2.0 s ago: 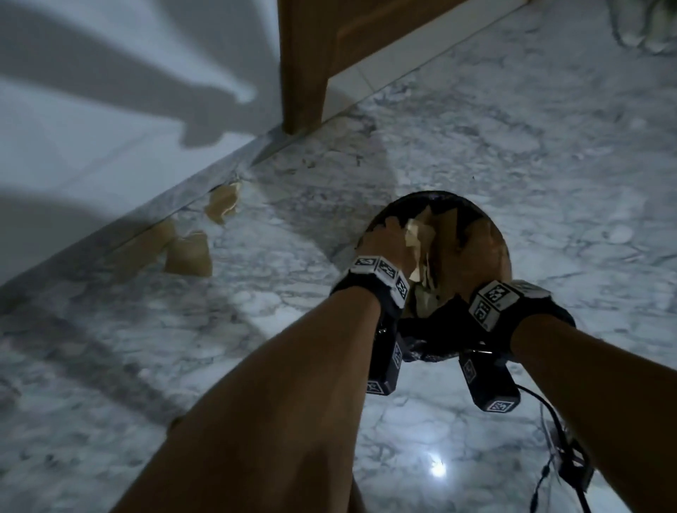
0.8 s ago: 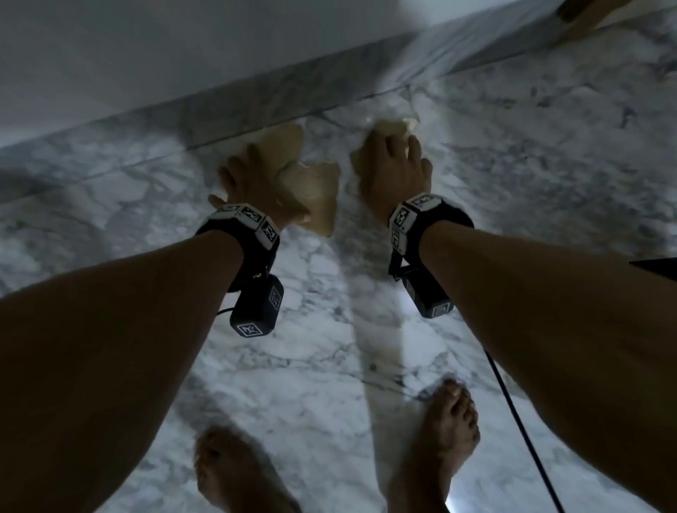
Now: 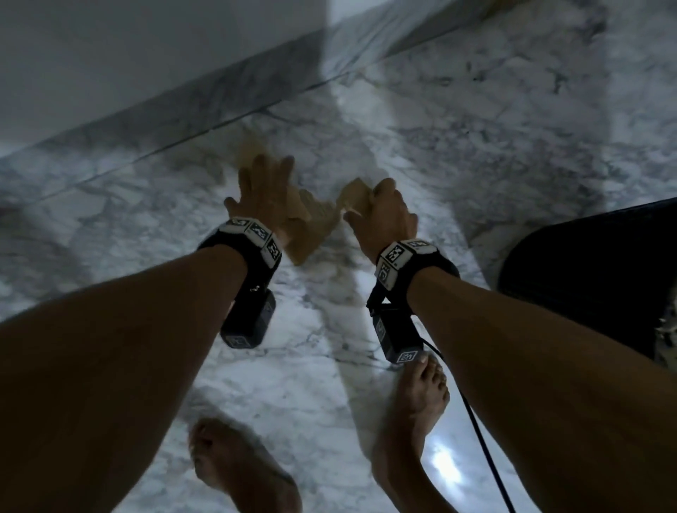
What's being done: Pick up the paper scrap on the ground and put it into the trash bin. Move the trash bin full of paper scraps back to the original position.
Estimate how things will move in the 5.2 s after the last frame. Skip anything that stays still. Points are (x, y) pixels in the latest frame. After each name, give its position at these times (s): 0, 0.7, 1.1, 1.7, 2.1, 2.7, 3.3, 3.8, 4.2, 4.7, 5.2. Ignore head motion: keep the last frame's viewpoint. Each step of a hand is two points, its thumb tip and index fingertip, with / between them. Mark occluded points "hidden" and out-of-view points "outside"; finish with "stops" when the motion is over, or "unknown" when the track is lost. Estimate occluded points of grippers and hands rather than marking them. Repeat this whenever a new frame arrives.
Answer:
black trash bin with liner: (598, 270) (598, 270) (598, 270) (598, 270) (563, 262) (618, 258) hidden hidden hidden hidden hidden
long cardboard scrap: (254, 157) (309, 264) outside outside outside stops
squarish cardboard scrap: (309, 225) (335, 293) outside outside hidden hidden hidden hidden hidden hidden hidden
small curled cardboard scrap: (354, 197) (342, 268) outside outside hidden hidden hidden hidden hidden hidden hidden
left hand: (304, 222)/(288, 161) (316, 278)/(292, 249) outside/(635, 259) outside outside outside unknown
right hand: (348, 214)/(374, 195) (335, 277)/(347, 278) outside/(675, 234) outside outside outside unknown

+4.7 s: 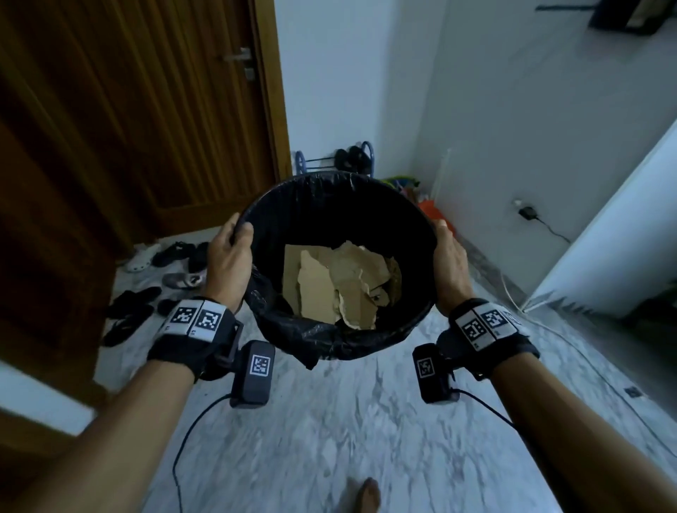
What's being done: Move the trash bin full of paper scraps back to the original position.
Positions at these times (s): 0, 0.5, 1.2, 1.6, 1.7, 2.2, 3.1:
black trash bin with liner: (338, 267) (376, 186) (447, 167) (490, 192) (494, 200) (479, 245) (466, 278)
left hand: (246, 222)/(240, 211) (328, 136)/(326, 131) (422, 115)/(419, 114) (474, 143)/(472, 142) (479, 151)/(479, 150) (470, 206)/(468, 205) (462, 246)/(462, 246)
right hand: (438, 217)/(419, 224) (451, 138)/(437, 152) (503, 139)/(495, 143) (547, 165)/(538, 170) (551, 173)/(544, 180) (521, 233)/(519, 239) (498, 271)/(499, 281)

